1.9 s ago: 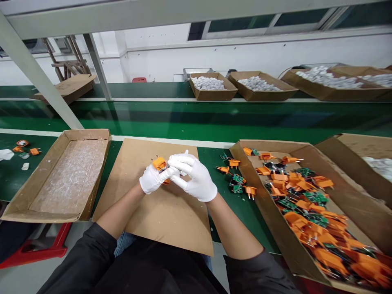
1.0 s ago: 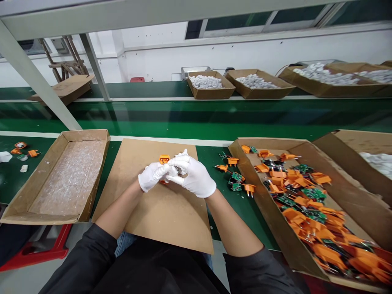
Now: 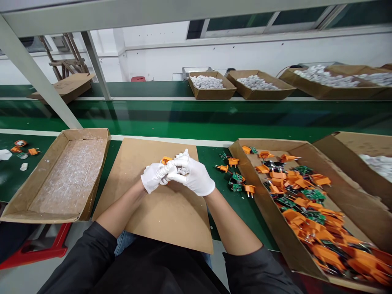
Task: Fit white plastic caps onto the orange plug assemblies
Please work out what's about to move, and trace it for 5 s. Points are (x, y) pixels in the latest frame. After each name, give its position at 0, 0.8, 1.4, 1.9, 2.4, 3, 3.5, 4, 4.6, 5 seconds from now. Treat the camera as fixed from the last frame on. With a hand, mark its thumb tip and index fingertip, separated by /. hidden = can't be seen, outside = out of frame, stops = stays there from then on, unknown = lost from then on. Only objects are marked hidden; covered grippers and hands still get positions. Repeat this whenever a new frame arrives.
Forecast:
orange plug assembly with circuit board: (166, 161) (168, 158) (151, 152) (160, 154) (169, 155) hidden (158, 157) (139, 158) (131, 163) (167, 123)
white plastic cap: hidden hidden hidden hidden hidden hidden hidden (146, 168) (136, 172) (173, 125)
right hand: (166, 172)/(167, 168) (167, 171)/(165, 160) (168, 166)/(165, 156) (168, 167)/(161, 160) (169, 170)/(164, 163) (170, 170)/(168, 163) (168, 171)/(166, 161) (170, 164)/(170, 154) (168, 163)/(164, 154) (176, 128)/(177, 121)

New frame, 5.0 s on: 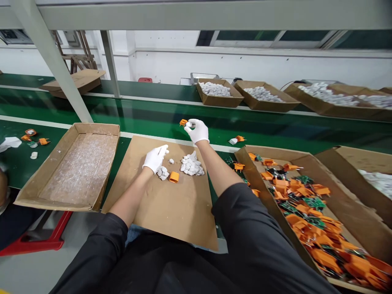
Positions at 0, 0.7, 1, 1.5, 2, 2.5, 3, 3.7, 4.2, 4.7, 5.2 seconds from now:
orange plug assembly with circuit board: (184, 123) (167, 125) stops
orange plug assembly with circuit board: (230, 171) (230, 171) (230, 171) (230, 171) (230, 171) (230, 171) (224, 170) (178, 165) (182, 175) stops
white plastic cap: (189, 125) (169, 129) stops
left hand: (164, 147)/(168, 146) (166, 148)/(169, 151) (168, 149)/(169, 152) (170, 151)/(170, 151) (181, 184)/(183, 176) (191, 189)/(193, 176) (190, 182)/(192, 174) (188, 167)/(185, 165) (186, 158)/(194, 165) (190, 162)/(192, 156) (188, 162)/(187, 154)
right hand: (186, 129)/(187, 123) (171, 160)/(171, 158) (189, 161)/(183, 157) (193, 173)/(191, 173) (202, 169)/(196, 165) (249, 171)/(243, 163) (241, 173)/(238, 162) (196, 163)/(193, 152) (193, 164)/(187, 160) (193, 165)/(193, 163) (193, 166)/(194, 159)

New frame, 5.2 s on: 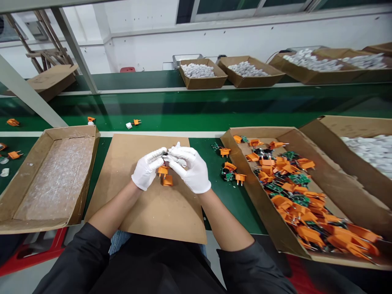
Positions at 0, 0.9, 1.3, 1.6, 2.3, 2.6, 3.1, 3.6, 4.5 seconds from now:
orange plug assembly with circuit board: (163, 170) (166, 160) (169, 170) (162, 169) (159, 180) (161, 180) (170, 181) (169, 180) (167, 184)
right hand: (170, 162)/(170, 155) (164, 164)/(163, 148) (169, 164)/(165, 155) (171, 163)/(167, 152) (167, 168)/(162, 163) (173, 167)/(161, 160) (170, 167)/(164, 165) (174, 167)/(170, 157) (168, 165)/(165, 163)

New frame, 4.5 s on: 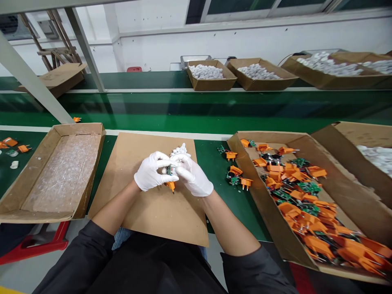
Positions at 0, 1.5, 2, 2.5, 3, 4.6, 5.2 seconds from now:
orange plug assembly with circuit board: (171, 185) (160, 155) (159, 157) (159, 155) (161, 150) (160, 157) (150, 156)
white plastic cap: (174, 166) (167, 170) (167, 171) (166, 176) (165, 168) hidden (169, 162)
left hand: (178, 177)/(176, 166) (173, 158)/(172, 171) (171, 159)/(167, 177) (164, 154)/(169, 177) (167, 154)/(167, 174) (171, 156)/(161, 174) (174, 165)/(173, 159)
right hand: (174, 166)/(171, 164) (168, 170)/(168, 168) (166, 171)/(164, 164) (167, 166)/(164, 160) (166, 169)/(166, 158) (164, 169)/(164, 163) (170, 164)/(174, 152)

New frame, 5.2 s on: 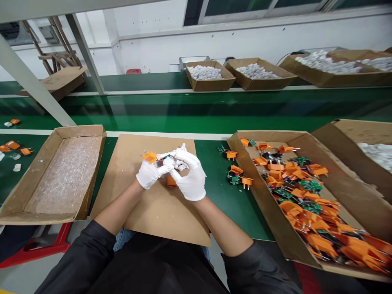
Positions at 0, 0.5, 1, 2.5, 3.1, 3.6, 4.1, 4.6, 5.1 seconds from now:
orange plug assembly with circuit board: (150, 157) (149, 163) (145, 155) (156, 157) (158, 156) (160, 157) (161, 157) (162, 157) (154, 163)
white plastic cap: (169, 163) (167, 162) (164, 161) (168, 168) (168, 169) (163, 175) (162, 179) (163, 177) (171, 161)
left hand: (175, 165)/(173, 159) (173, 164)/(170, 156) (167, 161)/(165, 157) (164, 157)/(170, 177) (168, 154)/(169, 176) (176, 169)/(165, 174) (169, 155)/(165, 174) (174, 159)/(163, 176) (173, 162)/(172, 154)
right hand: (170, 164)/(174, 153) (172, 166)/(166, 158) (168, 169)/(164, 157) (164, 174)/(162, 164) (162, 172)/(161, 163) (164, 172)/(161, 163) (166, 171)/(163, 163) (165, 174)/(163, 164) (173, 166)/(172, 157)

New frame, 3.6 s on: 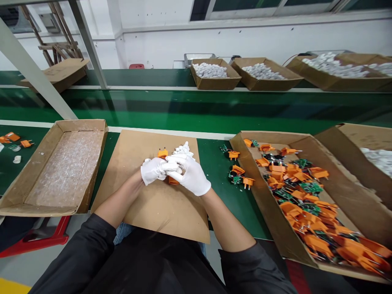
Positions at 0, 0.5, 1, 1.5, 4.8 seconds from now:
orange plug assembly with circuit board: (163, 154) (164, 154) (165, 154) (156, 159) (161, 154)
white plastic cap: (165, 171) (165, 176) (166, 174) (174, 158) (170, 168)
left hand: (179, 166)/(167, 171) (172, 152)/(167, 172) (178, 156)/(165, 173) (176, 159)/(175, 151) unknown
right hand: (166, 169)/(164, 160) (169, 168)/(166, 160) (167, 171)/(166, 161) (176, 164)/(176, 155) (173, 161)/(167, 162)

